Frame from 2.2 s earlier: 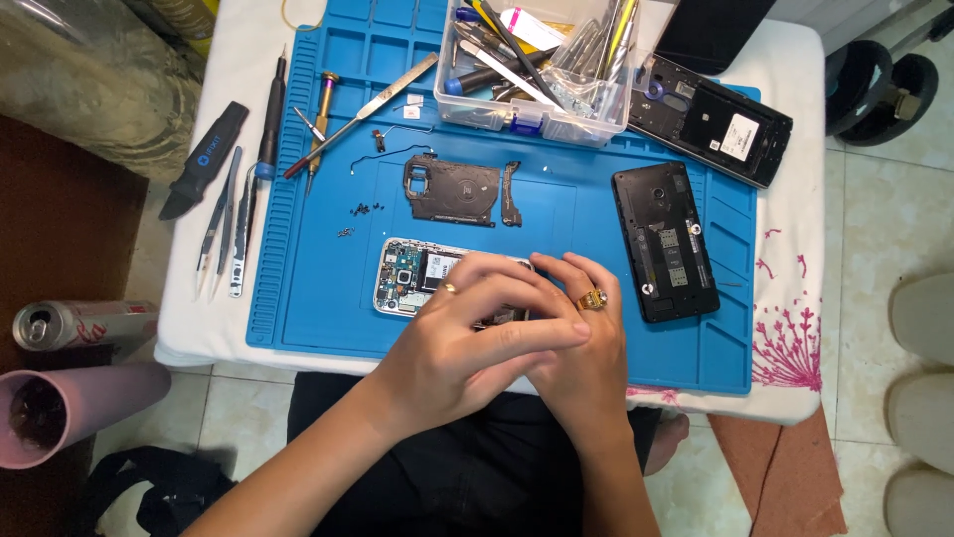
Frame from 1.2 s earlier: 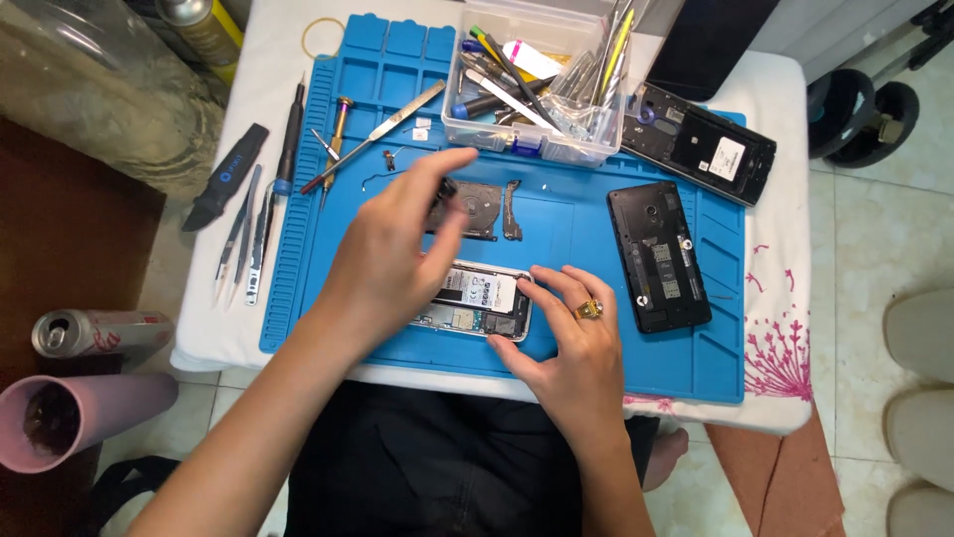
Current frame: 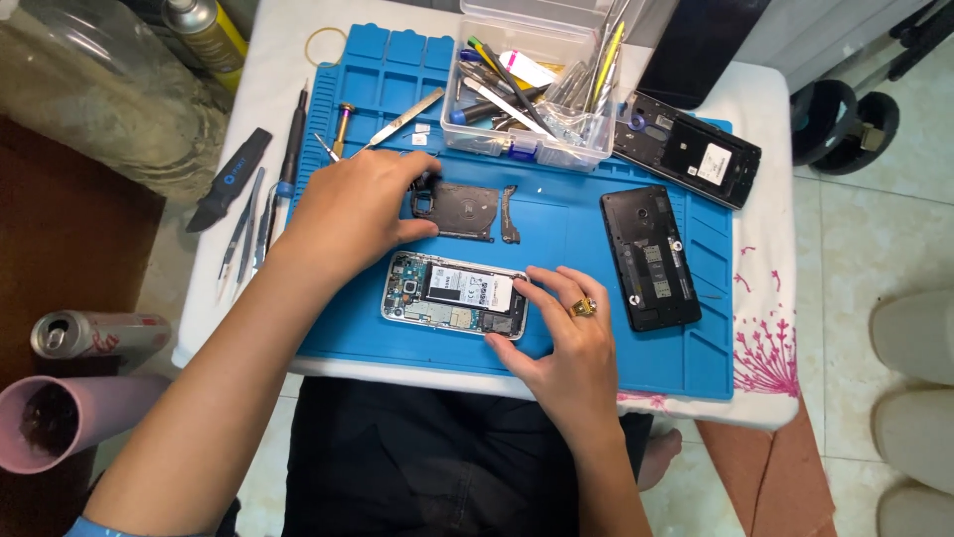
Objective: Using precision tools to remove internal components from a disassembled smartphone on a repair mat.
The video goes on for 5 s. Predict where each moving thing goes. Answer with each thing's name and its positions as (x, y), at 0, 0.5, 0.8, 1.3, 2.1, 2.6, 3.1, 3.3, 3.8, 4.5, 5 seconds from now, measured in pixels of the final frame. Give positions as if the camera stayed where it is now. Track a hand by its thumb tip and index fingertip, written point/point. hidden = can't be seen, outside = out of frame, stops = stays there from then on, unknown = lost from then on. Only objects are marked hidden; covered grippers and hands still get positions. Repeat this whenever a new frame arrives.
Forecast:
black precision screwdriver: (423, 183) (416, 188) (380, 223) (380, 258) (386, 258) (388, 261) (391, 271) (387, 264) (393, 240) (420, 221) (419, 238)
black inner cover plate: (456, 209) (459, 218) (450, 262) (442, 292) (438, 291) (435, 291) (434, 291) (433, 287) (427, 288) (426, 285) (434, 287)
left hand: (430, 226)/(427, 173) (433, 224)/(423, 177) (415, 237)/(420, 215) (410, 274)/(412, 257) (415, 270)/(409, 259) (417, 281)/(412, 257) (415, 304)/(413, 262) (415, 303)/(405, 257) (413, 259)/(400, 253) (423, 253)/(412, 252) (417, 249)/(409, 247)
right hand: (492, 334)/(517, 287) (491, 335)/(518, 284) (491, 335)/(521, 274) (489, 338)/(504, 284) (490, 334)/(485, 309) (491, 333)/(465, 323) (458, 334)/(465, 328) (437, 339)/(444, 318) (422, 338)/(420, 303) (424, 328)/(420, 301) (428, 323)/(427, 303)

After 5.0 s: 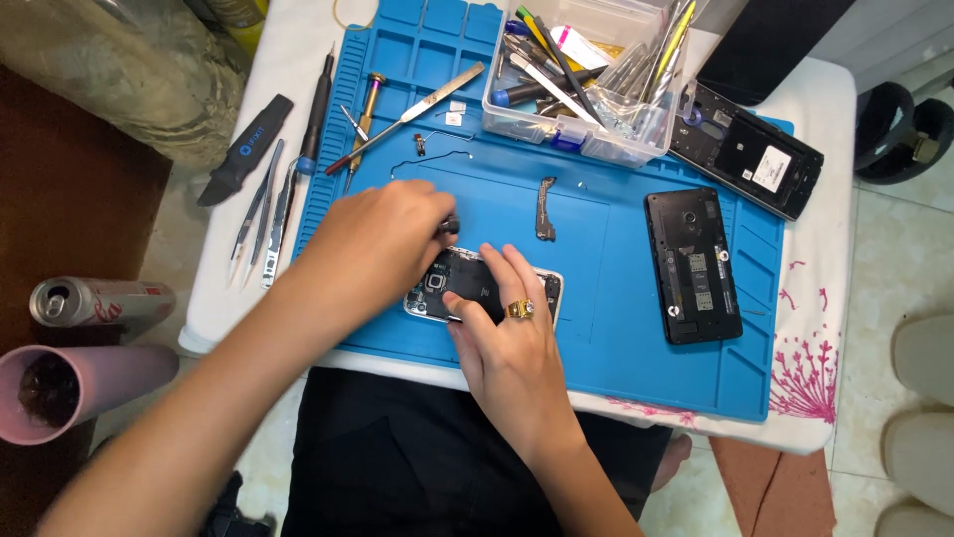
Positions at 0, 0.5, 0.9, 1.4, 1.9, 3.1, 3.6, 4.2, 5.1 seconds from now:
black precision screwdriver: (446, 227) (410, 255) (383, 342) (319, 365) (366, 368) (356, 362) (366, 284) (439, 284) (439, 281)
black inner cover plate: (465, 285) (454, 288) (442, 331) (404, 353) (410, 379) (403, 383) (457, 314) (511, 309) (511, 307)
opened silver-framed smartphone: (483, 291) (479, 288) (480, 287) (473, 285) (460, 300) (495, 290) (517, 297) (538, 304) (531, 302)
left hand: (443, 239)/(434, 235) (435, 272)/(428, 257) (425, 337)/(418, 336) (370, 337)/(376, 334) (401, 355)/(426, 318) (396, 350)/(412, 344) (413, 283)/(420, 281) (467, 283)/(473, 283) (477, 284)/(483, 269)
right hand: (452, 320)/(453, 300) (450, 321)/(467, 280) (456, 341)/(480, 315) (468, 313)/(477, 244) (458, 307)/(474, 290) (495, 279)/(483, 264) (557, 277)/(538, 262) (575, 307)/(565, 294) (564, 314)/(540, 299)

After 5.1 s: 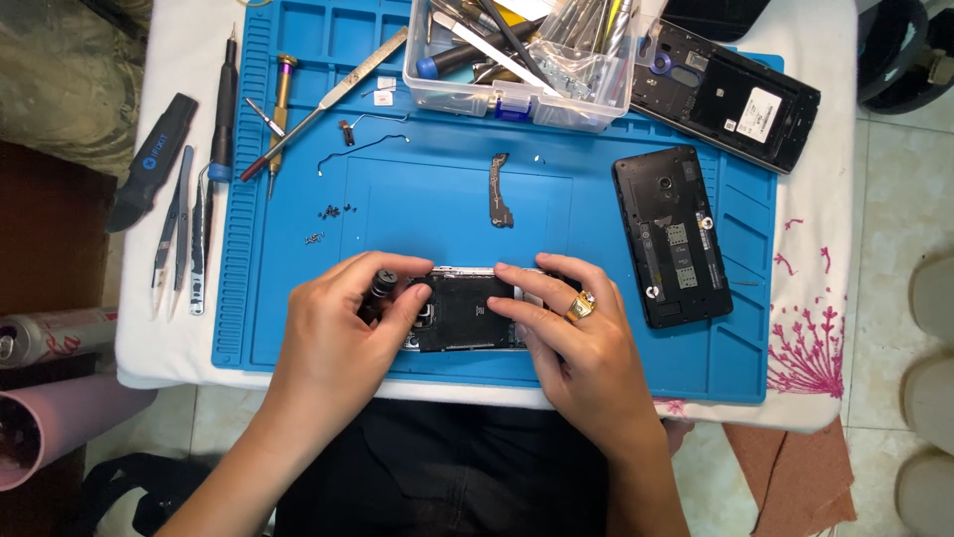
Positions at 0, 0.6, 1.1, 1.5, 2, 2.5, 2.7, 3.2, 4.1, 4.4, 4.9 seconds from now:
black precision screwdriver: (379, 291) (377, 293) hidden hidden hidden hidden hidden (400, 249) (405, 249) (206, 269) (201, 234)
black inner cover plate: (462, 312) (461, 311) (457, 310) (456, 309) (452, 309) (453, 311) (452, 311) (454, 312) (448, 313) (440, 310) (440, 310)
left hand: (423, 290)/(428, 272) (420, 290)/(425, 276) (439, 341)/(436, 267) (436, 344)/(431, 274) (435, 342)/(430, 277) (438, 345)/(429, 274) (432, 338)/(421, 286) (427, 276)/(402, 274) (422, 271)/(419, 268) (181, 220)/(256, 262) (232, 214)/(219, 219)
right hand: (523, 314)/(493, 301) (512, 319)/(496, 299) (498, 328)/(484, 299) (473, 328)/(486, 307) (475, 323)/(457, 302) (475, 328)/(451, 306) (472, 333)/(450, 305) (458, 324)/(442, 311) (442, 334)/(443, 307) stops

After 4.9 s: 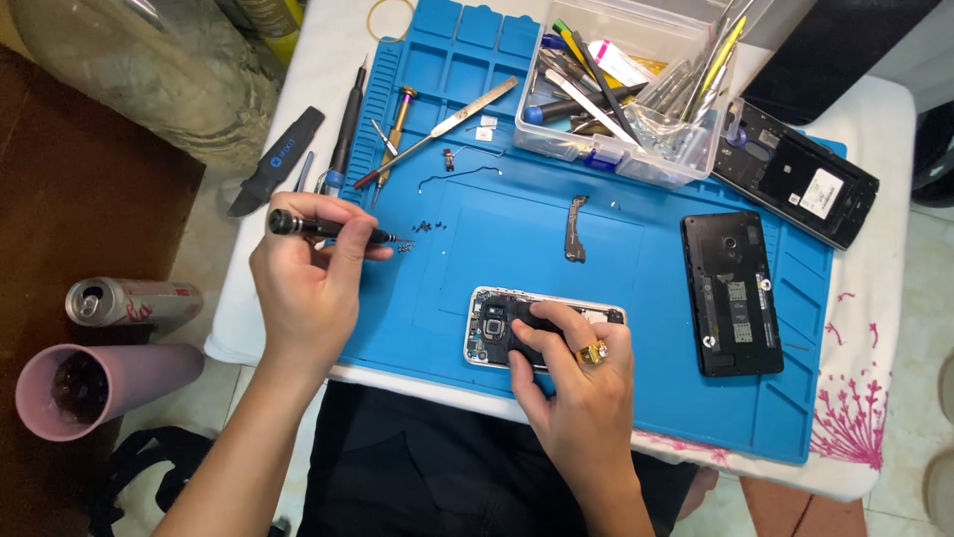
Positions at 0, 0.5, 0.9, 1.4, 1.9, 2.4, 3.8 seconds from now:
black precision screwdriver: (334, 230) (344, 221) (345, 224) (386, 239) (451, 245) (453, 245) hidden
left hand: (364, 216)/(349, 219) (371, 210)/(358, 212) (373, 211)/(361, 212) (419, 237)/(397, 211) (480, 249)/(431, 184) (482, 249)/(439, 186) (536, 286)/(567, 257)

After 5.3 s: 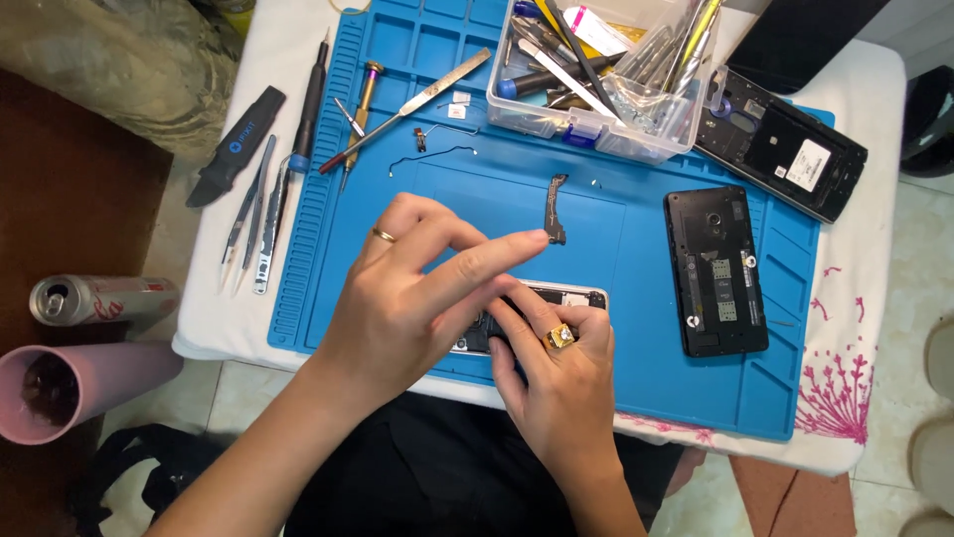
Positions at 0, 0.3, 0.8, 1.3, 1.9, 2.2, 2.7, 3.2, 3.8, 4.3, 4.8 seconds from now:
black precision screwdriver: hidden hidden hidden (351, 216) (287, 211) (288, 212) (333, 248) (430, 293) (436, 295) (437, 296) (407, 291)
left hand: (509, 269)/(536, 236) (504, 267)/(526, 227) (493, 267)/(530, 233) (357, 217)/(311, 151) (276, 209)/(229, 151) (277, 209)/(234, 150) (320, 251)/(274, 195) (420, 296)/(403, 237) (426, 298)/(412, 242) (426, 300)/(413, 243) (406, 300)/(370, 243)
right hand: (501, 333)/(493, 297) (501, 333)/(489, 295) (500, 332)/(489, 294) (506, 336)/(489, 287) (504, 336)/(490, 290) (502, 336)/(496, 290) (494, 335)/(502, 301) (496, 336)/(506, 315) (501, 332)/(505, 331) stops

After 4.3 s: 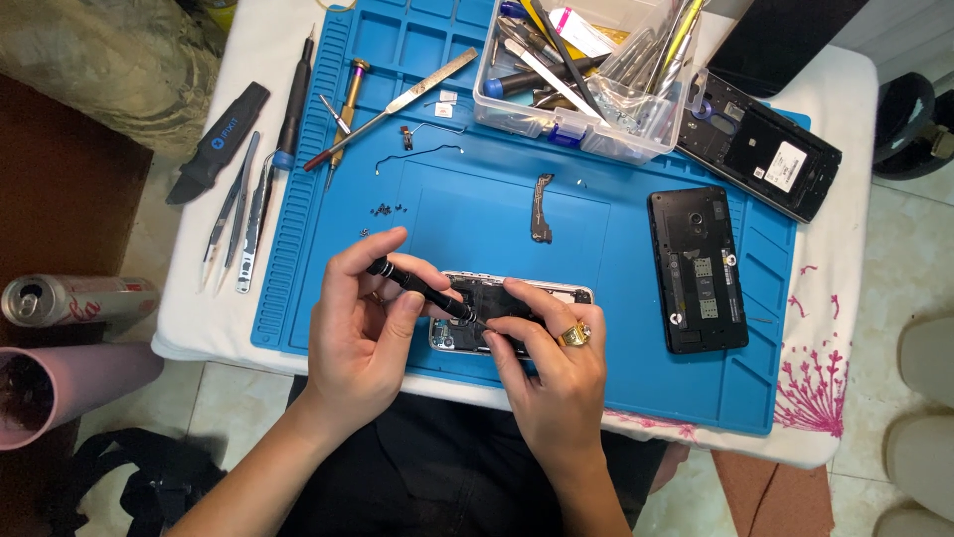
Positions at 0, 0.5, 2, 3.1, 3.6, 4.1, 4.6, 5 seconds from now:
black precision screwdriver: (426, 292) (396, 287) (452, 313) hidden hidden (434, 289) (438, 294) (435, 325)
left hand: (415, 296)/(402, 239) (395, 296)/(359, 238) (444, 324)/(444, 294) (506, 333)/(516, 306) (497, 321)/(512, 294) (432, 298)/(407, 240) (435, 302)/(413, 244) (440, 340)/(445, 314)

